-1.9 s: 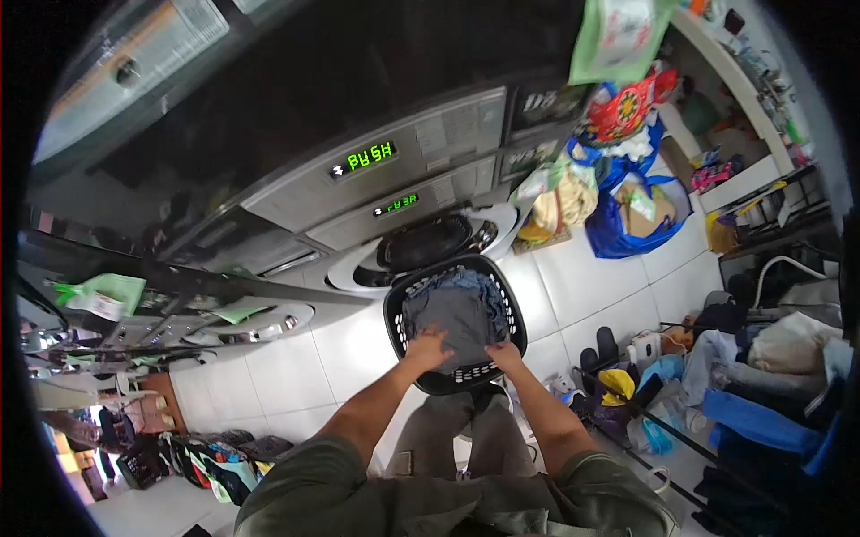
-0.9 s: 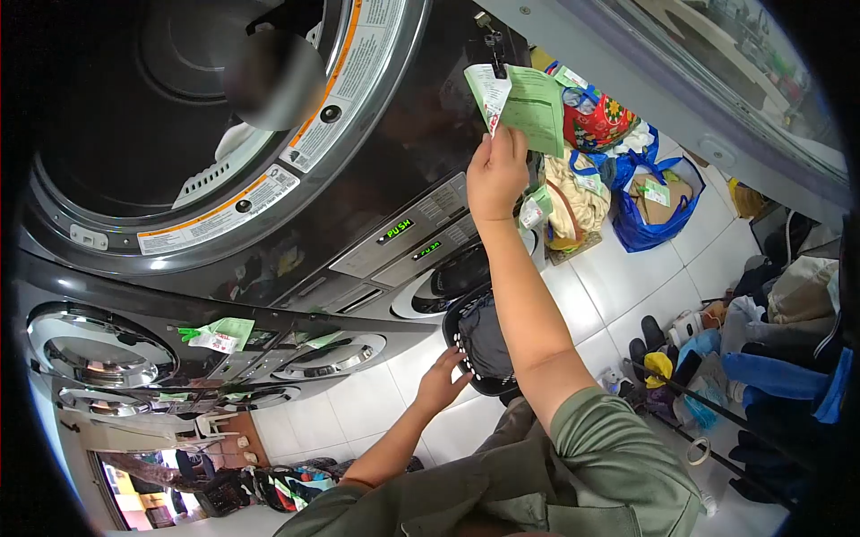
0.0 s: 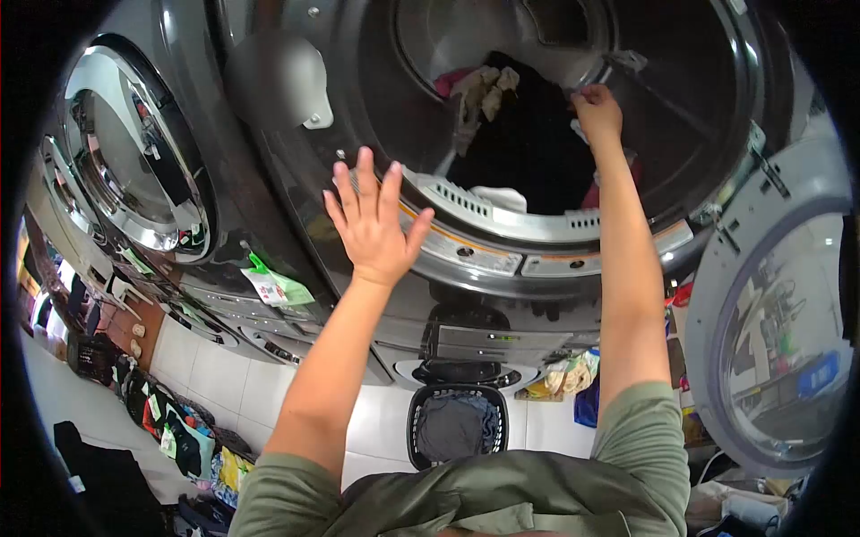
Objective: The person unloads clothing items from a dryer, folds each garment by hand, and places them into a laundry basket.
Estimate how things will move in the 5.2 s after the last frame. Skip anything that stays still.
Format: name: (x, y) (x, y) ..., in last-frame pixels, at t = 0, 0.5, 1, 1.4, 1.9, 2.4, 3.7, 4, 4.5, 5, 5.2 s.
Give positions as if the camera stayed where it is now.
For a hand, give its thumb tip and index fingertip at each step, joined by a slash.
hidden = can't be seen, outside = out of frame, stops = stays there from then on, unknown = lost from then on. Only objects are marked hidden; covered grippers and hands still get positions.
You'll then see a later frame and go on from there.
navy shorts: (524, 141) (514, 149) (610, 133) (682, 405) (576, 477) (544, 481) (507, 430) (471, 390) (465, 494) (457, 415) (460, 423)
left hand: (428, 208)/(391, 165) (421, 208)/(401, 174) (453, 235)/(414, 175) (610, 411)/(614, 367) (480, 459)/(488, 453) outside (506, 513)/(500, 484) (437, 454)/(450, 419) (425, 487)/(431, 491) (431, 464)/(420, 463) (426, 433)/(411, 425)
right hand: (574, 98)/(585, 94) (546, 112)/(552, 108) (728, 32)/(715, 19) (715, 450)/(720, 417) outside/(671, 520) outside/(600, 522) (534, 524)/(566, 499) (538, 468)/(537, 445) (509, 488)/(507, 489) (505, 451)/(506, 451) (509, 444)/(511, 445)

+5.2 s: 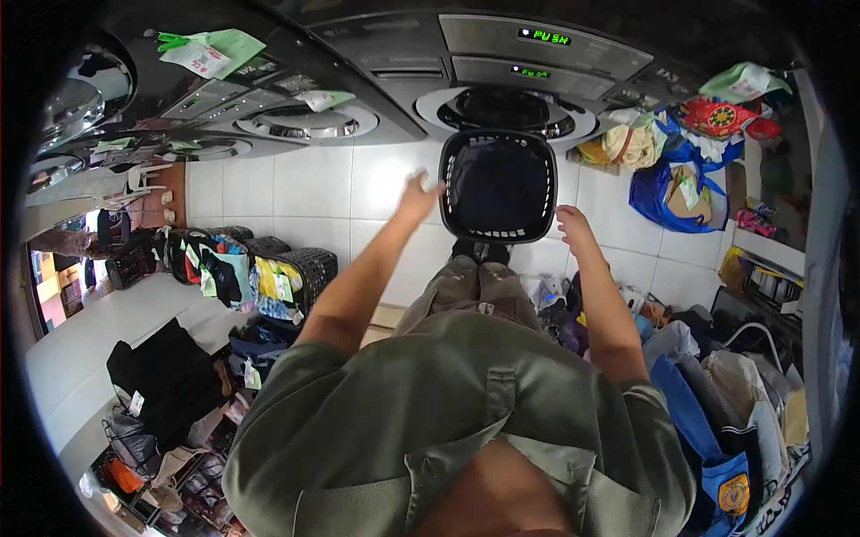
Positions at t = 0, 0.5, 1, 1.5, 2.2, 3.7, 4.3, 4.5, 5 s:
dark brown pants: hidden hidden hidden hidden (668, 316) (489, 498) outside outside (220, 494)

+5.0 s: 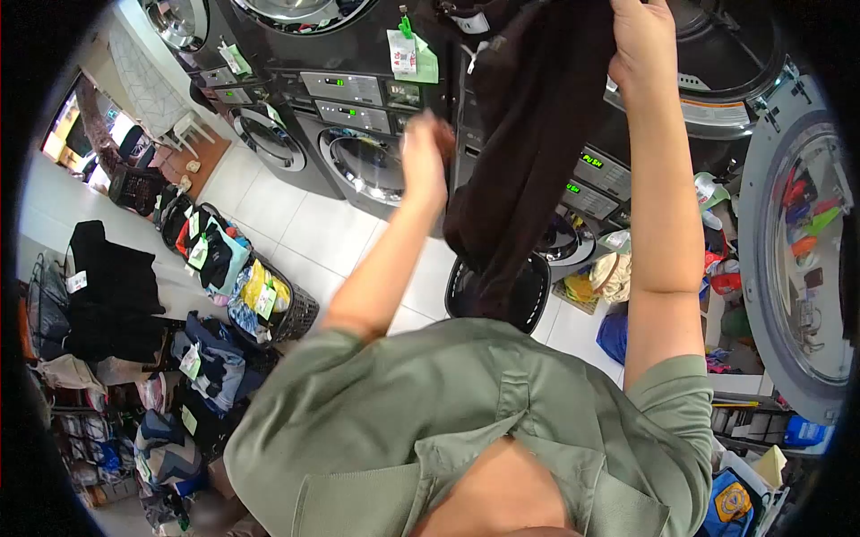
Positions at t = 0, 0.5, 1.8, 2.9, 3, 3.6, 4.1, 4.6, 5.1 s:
dark brown pants: (531, 134) (573, 149) (514, 286) (524, 260) (529, 233) stops
black printed T-shirt: (631, 2) (631, 2) (631, 2) (631, 2) (631, 2) (631, 2) outside outside (569, 197)
left hand: (433, 118)/(449, 132) (492, 180)/(516, 195) (477, 285)/(487, 297) (480, 255)/(479, 269) (492, 210)/(481, 216) outside outside (671, 75)/(656, 24) (574, 74)/(574, 70)
right hand: outside outside (589, 289)/(550, 278) (554, 296)/(549, 299) (573, 260)/(571, 264) (631, 5)/(630, 4) outside unknown

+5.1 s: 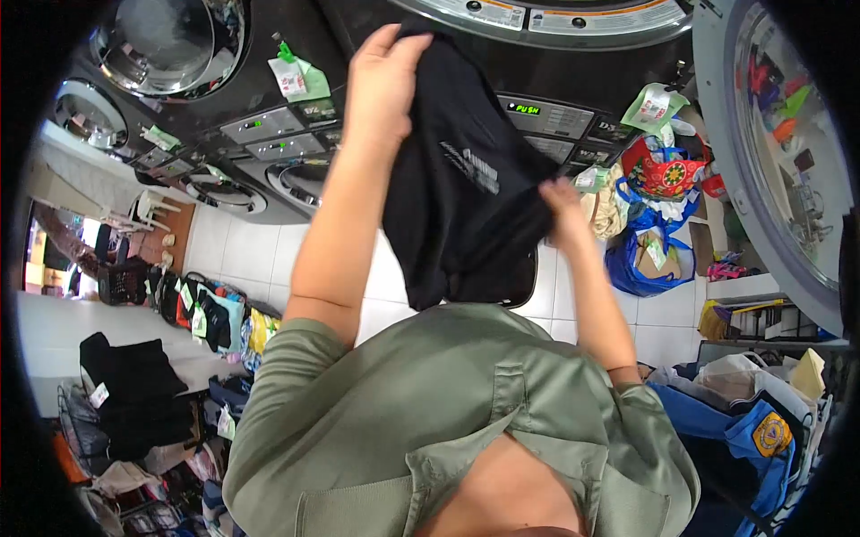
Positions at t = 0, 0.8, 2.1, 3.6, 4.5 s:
black printed T-shirt: (464, 181) (497, 296) (450, 321) (452, 103) (452, 103)
left hand: (429, 37)/(432, 31) (305, 272)/(325, 258) (398, 335)/(388, 324) outside outside
right hand: (540, 187)/(540, 184) (667, 320)/(665, 309) (541, 355)/(541, 341) outside unknown

